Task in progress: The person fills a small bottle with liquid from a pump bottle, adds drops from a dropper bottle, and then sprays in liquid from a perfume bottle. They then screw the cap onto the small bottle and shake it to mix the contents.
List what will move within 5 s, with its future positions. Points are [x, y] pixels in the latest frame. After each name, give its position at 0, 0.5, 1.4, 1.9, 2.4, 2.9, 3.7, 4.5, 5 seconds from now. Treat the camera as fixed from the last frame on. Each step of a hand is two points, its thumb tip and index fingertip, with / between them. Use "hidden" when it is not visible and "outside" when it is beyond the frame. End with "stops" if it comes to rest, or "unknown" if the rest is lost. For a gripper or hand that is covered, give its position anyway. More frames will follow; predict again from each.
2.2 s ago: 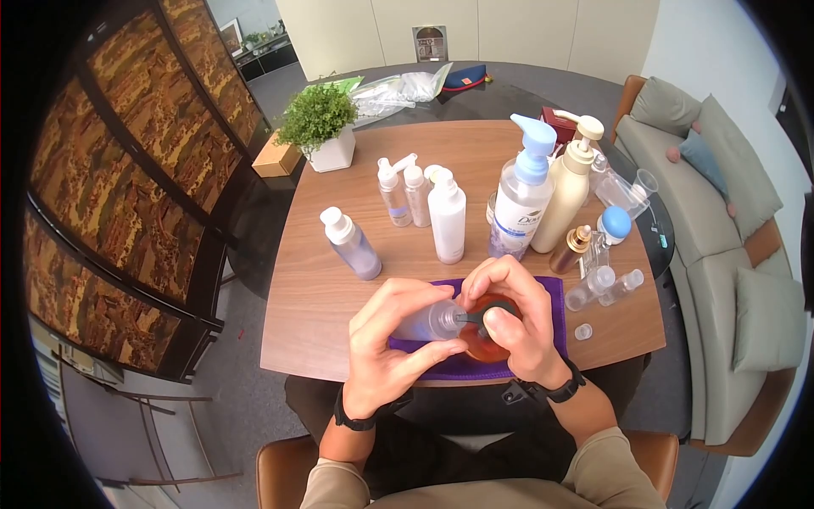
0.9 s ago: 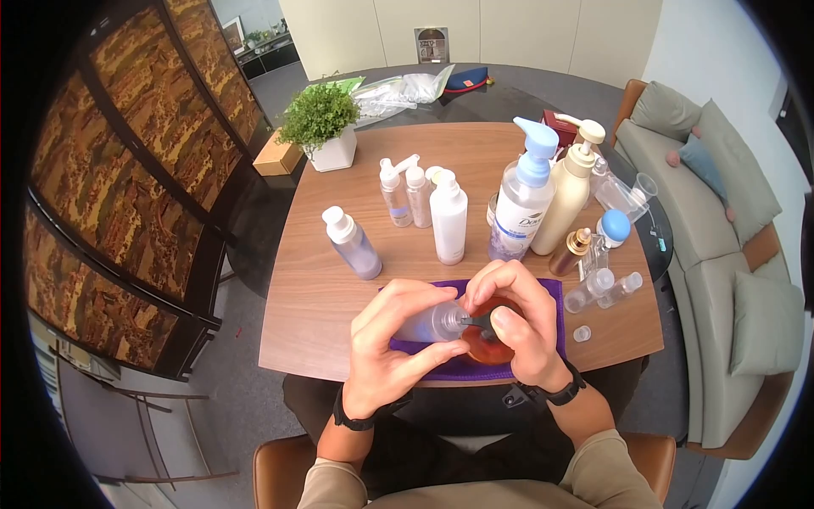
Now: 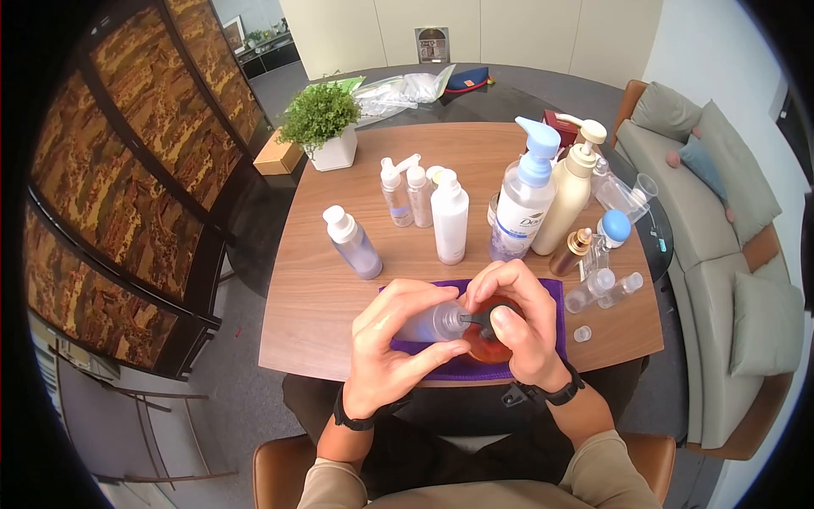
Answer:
orange pump bottle: [490, 335] [490, 335] [509, 293] [402, 248] [394, 238] [399, 233] stops
small frosted bottle: hidden [431, 322] [437, 341] [434, 334] [435, 341] [427, 334] [412, 321] [480, 340] [472, 338]
small translucent cap: [582, 333] [582, 333] [582, 333] [582, 333] [582, 333] [582, 333] [582, 333] [534, 328] [488, 321]
right hand: [492, 313]/[480, 296] [494, 317]/[480, 296] [508, 297]/[518, 254] [375, 220]/[370, 182] [375, 226]/[380, 196] [402, 364]/[387, 346] [560, 335]/[562, 313] [504, 331]/[495, 321] [497, 331]/[494, 316]

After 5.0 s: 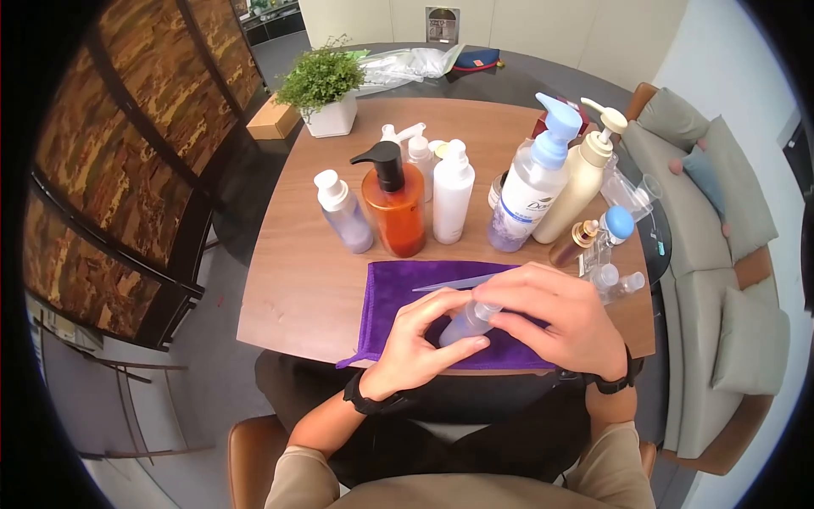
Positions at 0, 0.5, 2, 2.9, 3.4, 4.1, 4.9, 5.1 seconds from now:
small frosted bottle: [466, 324] [460, 329] [465, 330] [485, 327] [484, 324] [497, 305] [512, 289] [506, 293]
small translucent cap: [486, 308] [492, 319] [503, 313] hidden hidden [537, 310] [536, 287] [522, 296]
left hand: [484, 347]/[482, 302] [481, 341]/[482, 305] [481, 345]/[482, 313] [488, 355]/[484, 317] [489, 353]/[480, 314] [477, 333]/[469, 309] [476, 336]/[456, 351] [476, 338]/[456, 351]
right hand: [495, 320]/[494, 303] [503, 331]/[502, 311] [490, 333]/[500, 315] [502, 301]/[523, 301] [500, 295]/[521, 294] [495, 332]/[494, 283] [503, 315]/[507, 265] [501, 317]/[501, 272]

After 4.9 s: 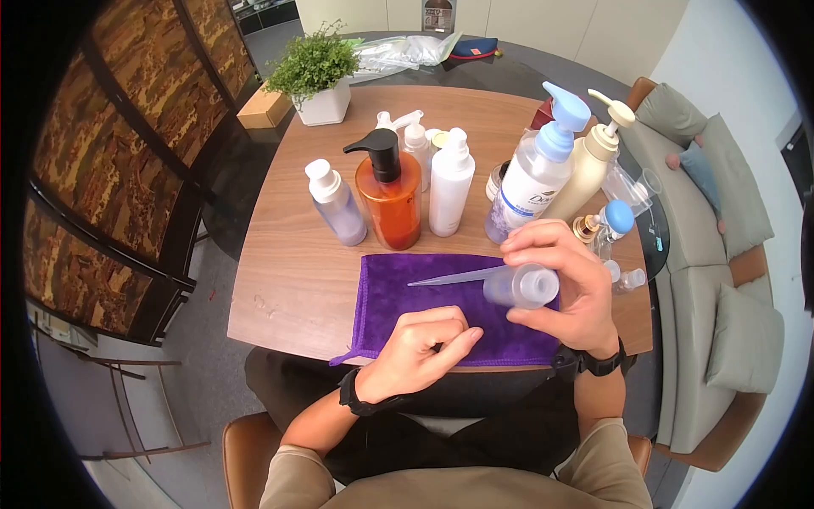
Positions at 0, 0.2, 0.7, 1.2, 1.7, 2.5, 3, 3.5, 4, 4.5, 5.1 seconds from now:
small frosted bottle: [514, 286] [507, 290] [510, 278] [508, 300] [511, 297] [503, 298] [493, 314] [489, 317] [496, 300] [502, 289] [499, 279]
small translucent cap: [539, 285] [525, 294] [522, 295] [527, 285] [522, 282] [516, 285] [498, 305] [500, 311] [502, 316] [509, 259] [510, 285]
left hand: [474, 333]/[454, 348] [475, 335]/[454, 348] [474, 335]/[454, 349] [476, 337]/[453, 351] [477, 338]/[449, 351] [477, 340]/[450, 353] [480, 340]/[457, 351] [480, 337]/[467, 311] [475, 331]/[465, 306] [467, 325]/[461, 297] [465, 324]/[455, 290]
right hand: [504, 313]/[510, 262] [502, 316]/[503, 268] [501, 313]/[502, 269] [501, 323]/[501, 274] [501, 316]/[501, 272] [495, 321]/[496, 277] [490, 338]/[485, 296] [488, 338]/[480, 297] [490, 324]/[485, 280] [495, 309]/[505, 223] [496, 308]/[504, 222]

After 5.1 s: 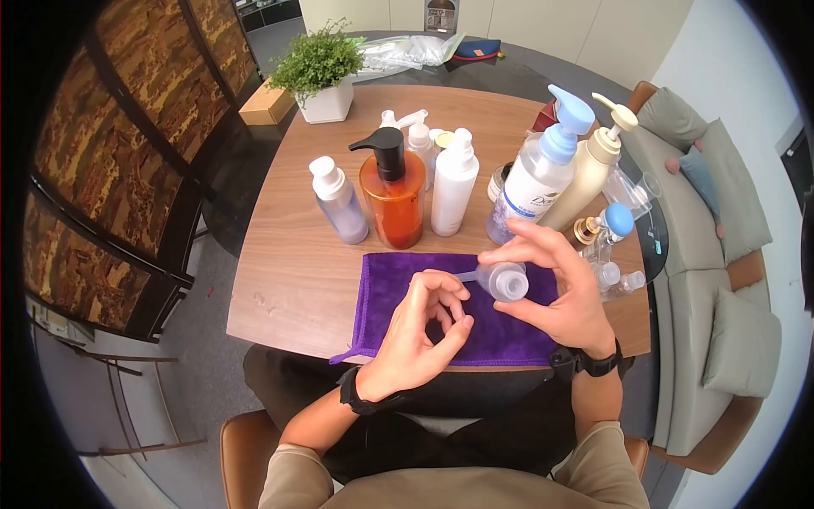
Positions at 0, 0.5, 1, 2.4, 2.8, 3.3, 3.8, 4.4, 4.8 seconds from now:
small frosted bottle: [501, 279] [484, 314] [457, 317] [303, 273] stops
small translucent cap: [513, 285] [482, 313] [431, 311] [290, 265] stops
small clear bottle: [602, 277] [602, 277] [602, 277] [601, 295] [554, 374] [540, 348] [516, 345] [496, 346] [487, 321]
small translucent cap: [610, 272] [610, 272] [610, 272] [606, 281] [556, 361] [561, 339] [541, 332] [527, 333] [556, 299]
left hand: [466, 323]/[457, 290] [486, 346]/[474, 269] [466, 339]/[446, 278] [411, 360]/[402, 352] [510, 384]/[508, 325] [550, 370]/[543, 331] [535, 371]/[530, 337] [519, 372]/[512, 343] [505, 339]/[499, 305]
right hand: [498, 307]/[508, 223] [491, 332]/[481, 260] [492, 348]/[476, 301] [606, 293]/[613, 270] [540, 381]/[567, 349] [546, 345]/[567, 327] [541, 354]/[548, 320] [536, 351]/[525, 334] [556, 314]/[556, 295]

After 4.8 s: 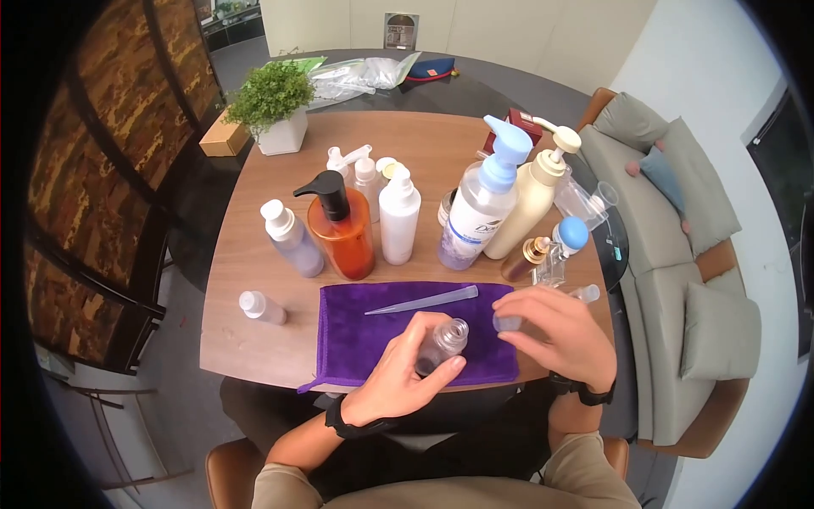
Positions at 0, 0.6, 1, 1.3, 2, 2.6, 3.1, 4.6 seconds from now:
small translucent cap: [506, 321] [487, 325] stops
brown and gold dropper bottle: [523, 261] [523, 261] [523, 261] [523, 261] [508, 294] [413, 344] [381, 347] [366, 332]
dropper with gold collar: [539, 247] [539, 247] [539, 247] [539, 247] [558, 271] [475, 297] [383, 320] [514, 299]
left hand: [460, 361]/[452, 329] [458, 368]/[453, 318] [400, 328]/[400, 307] [397, 328]/[400, 326] [528, 344]/[520, 273] [459, 379]/[451, 322] [414, 372]/[405, 317] [394, 335]/[374, 309]
right hand: [507, 336]/[504, 318] [519, 318]/[524, 295] [548, 257]/[556, 234] [532, 251]/[545, 244] [555, 282]/[573, 258] [439, 327]/[459, 304] [392, 359]/[380, 303] [509, 315]/[513, 277]

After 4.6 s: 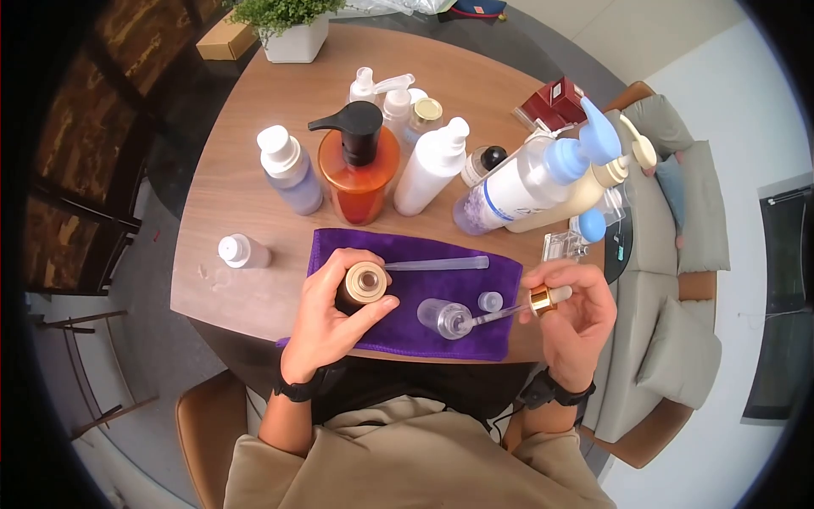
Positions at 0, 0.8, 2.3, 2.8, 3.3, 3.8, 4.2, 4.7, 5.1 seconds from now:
brown and gold dropper bottle: [360, 286] [367, 292] [379, 308] stops
dropper with gold collar: [542, 300] [517, 335] [425, 311] [457, 301] [581, 294] [539, 321] [530, 321] [468, 303] [414, 310]
left hand: [396, 302]/[378, 269] [401, 310]/[383, 270] [411, 331]/[398, 287] stops
right hand: [534, 317]/[550, 280] [518, 345]/[520, 333] [439, 323]/[432, 298] [464, 311]/[465, 282] [589, 305]/[587, 274] [547, 330]/[551, 302] [537, 329]/[543, 305] [475, 313]/[479, 284] [433, 320]/[433, 302]

